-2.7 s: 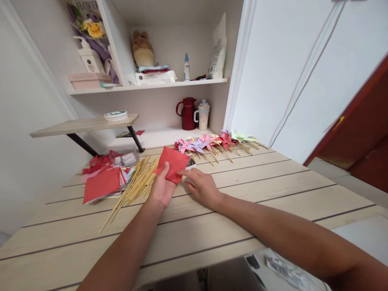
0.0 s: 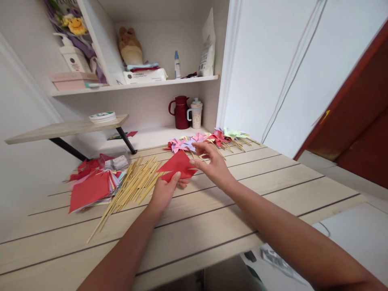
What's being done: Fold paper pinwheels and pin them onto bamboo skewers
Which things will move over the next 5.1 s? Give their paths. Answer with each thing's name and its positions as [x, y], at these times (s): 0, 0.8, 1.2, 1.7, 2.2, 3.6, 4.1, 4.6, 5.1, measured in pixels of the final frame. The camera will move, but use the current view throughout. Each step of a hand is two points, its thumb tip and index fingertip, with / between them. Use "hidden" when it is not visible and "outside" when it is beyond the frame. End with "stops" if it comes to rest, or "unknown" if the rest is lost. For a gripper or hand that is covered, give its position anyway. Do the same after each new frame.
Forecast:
red pinwheel paper: [178, 166] [185, 170] [190, 153] [182, 161] [182, 161] [170, 163] [175, 160] stops
left hand: [182, 171]/[186, 176] [189, 176]/[190, 184] [182, 168]/[183, 165] [183, 168]/[183, 166] [183, 169]/[182, 167] [171, 167]/[169, 167] [176, 167]/[173, 168] [178, 168]/[176, 169] [179, 167]/[177, 168]
right hand: [190, 160]/[191, 147] [187, 176]/[188, 174] [193, 156]/[193, 156] [183, 167]/[184, 164] [183, 168]/[183, 164] [175, 181]/[172, 175] [178, 174]/[180, 177] [180, 168]/[184, 174] [179, 169]/[185, 176]

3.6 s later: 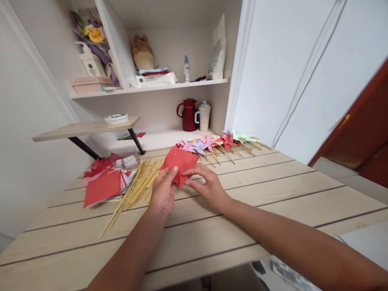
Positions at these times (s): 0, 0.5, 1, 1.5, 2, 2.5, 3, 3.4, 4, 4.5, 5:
red pinwheel paper: [179, 164] [185, 161] [186, 160] [187, 162] [185, 160] [195, 167] [195, 167] [197, 169] [197, 169] [198, 162] [196, 163]
left hand: [181, 167]/[178, 168] [186, 168]/[183, 169] [188, 170]/[185, 170] [189, 168]/[186, 170] [185, 168]/[182, 173] [194, 174]/[191, 178] [196, 174]/[192, 179] [198, 174]/[193, 180] [196, 175]/[192, 181] [177, 164]/[180, 165] [200, 171]/[196, 166]
right hand: [185, 182]/[182, 176] [188, 175]/[190, 178] [190, 169]/[193, 176] [189, 170]/[194, 177] [203, 158]/[205, 144] [199, 172]/[196, 169] [198, 172]/[197, 170] [197, 172]/[199, 175] [196, 174]/[197, 175] [197, 163]/[197, 163] [196, 163]/[196, 163]

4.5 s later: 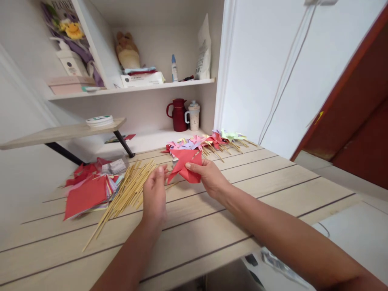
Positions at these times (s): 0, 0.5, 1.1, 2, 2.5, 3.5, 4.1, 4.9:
red pinwheel paper: [186, 164] [184, 165] [183, 168] [165, 167] [169, 171] [173, 169] stops
left hand: [165, 167]/[168, 168] [187, 173]/[184, 168] [183, 171]/[179, 167] [164, 168]/[161, 165] [171, 170]/[170, 169] [175, 171]/[172, 168] [177, 172]/[173, 169] [178, 172]/[174, 168]
right hand: [185, 165]/[185, 164] [184, 165]/[185, 165] [181, 168]/[180, 166] [180, 179]/[174, 170] [179, 175]/[178, 175] [181, 172]/[181, 181] [177, 177]/[184, 182] [178, 174]/[184, 181]

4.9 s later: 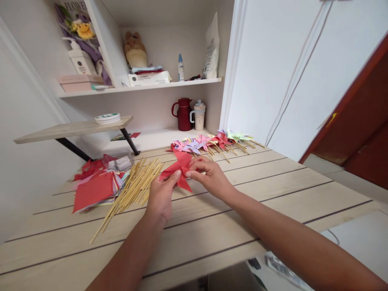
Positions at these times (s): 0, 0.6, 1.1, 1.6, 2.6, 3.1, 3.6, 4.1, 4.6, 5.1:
red pinwheel paper: [181, 168] [181, 168] [182, 168] [181, 169] [186, 171] [190, 166] [188, 168] [177, 167] [174, 165] [178, 168]
left hand: [184, 170]/[180, 167] [184, 171]/[180, 167] [185, 171]/[182, 168] [183, 170]/[182, 168] [187, 172]/[186, 173] [188, 170]/[186, 166] [188, 173]/[185, 171] [176, 170]/[173, 168] [173, 169]/[168, 169] [178, 171]/[177, 169]
right hand: [184, 172]/[190, 179] [185, 176]/[193, 178] [185, 175]/[193, 177] [184, 173]/[191, 175] [187, 176]/[186, 173] [189, 170]/[188, 167] [187, 173]/[186, 171] [192, 161]/[194, 166] [191, 168]/[192, 164] [193, 170]/[185, 158]

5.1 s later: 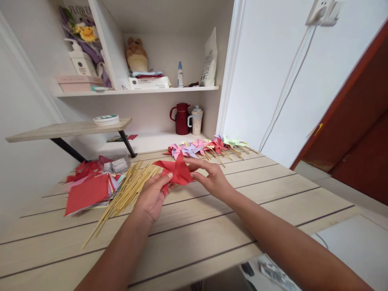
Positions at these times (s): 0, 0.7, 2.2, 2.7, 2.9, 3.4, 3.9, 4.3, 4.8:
red pinwheel paper: [176, 171] [176, 174] [183, 176] [183, 176] [184, 177] [184, 177] [184, 176] [186, 175] [177, 172]
left hand: [175, 175]/[174, 172] [176, 176]/[175, 172] [184, 178]/[183, 175] [185, 180]/[184, 176] [186, 180]/[185, 177] [187, 179]/[185, 176] [187, 180]/[186, 178] [188, 178]/[186, 178] [179, 174]/[178, 173]
right hand: [190, 174]/[183, 162] [193, 173]/[183, 165] [188, 174]/[188, 176] [188, 176]/[189, 180] [188, 176]/[189, 180] [187, 176]/[189, 178] [187, 177]/[190, 179] [188, 176]/[190, 178] [196, 160]/[197, 151]

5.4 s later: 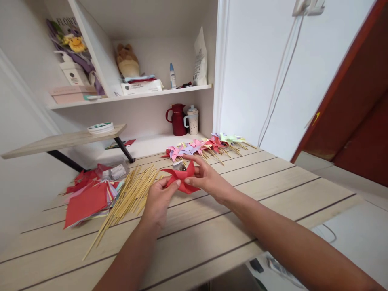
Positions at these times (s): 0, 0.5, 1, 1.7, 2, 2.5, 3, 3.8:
left hand: [183, 180]/[182, 178] [180, 181]/[180, 179] [181, 184]/[182, 186] [180, 185]/[181, 186] [182, 185]/[183, 187] [172, 173]/[154, 159] [183, 178]/[181, 176] [185, 180]/[183, 180]
right hand: [185, 182]/[182, 159] [184, 177]/[185, 159] [182, 194]/[182, 163] [185, 193]/[186, 186] [185, 191]/[186, 189] [185, 183]/[185, 180] [185, 178]/[185, 175] [181, 183]/[179, 179]

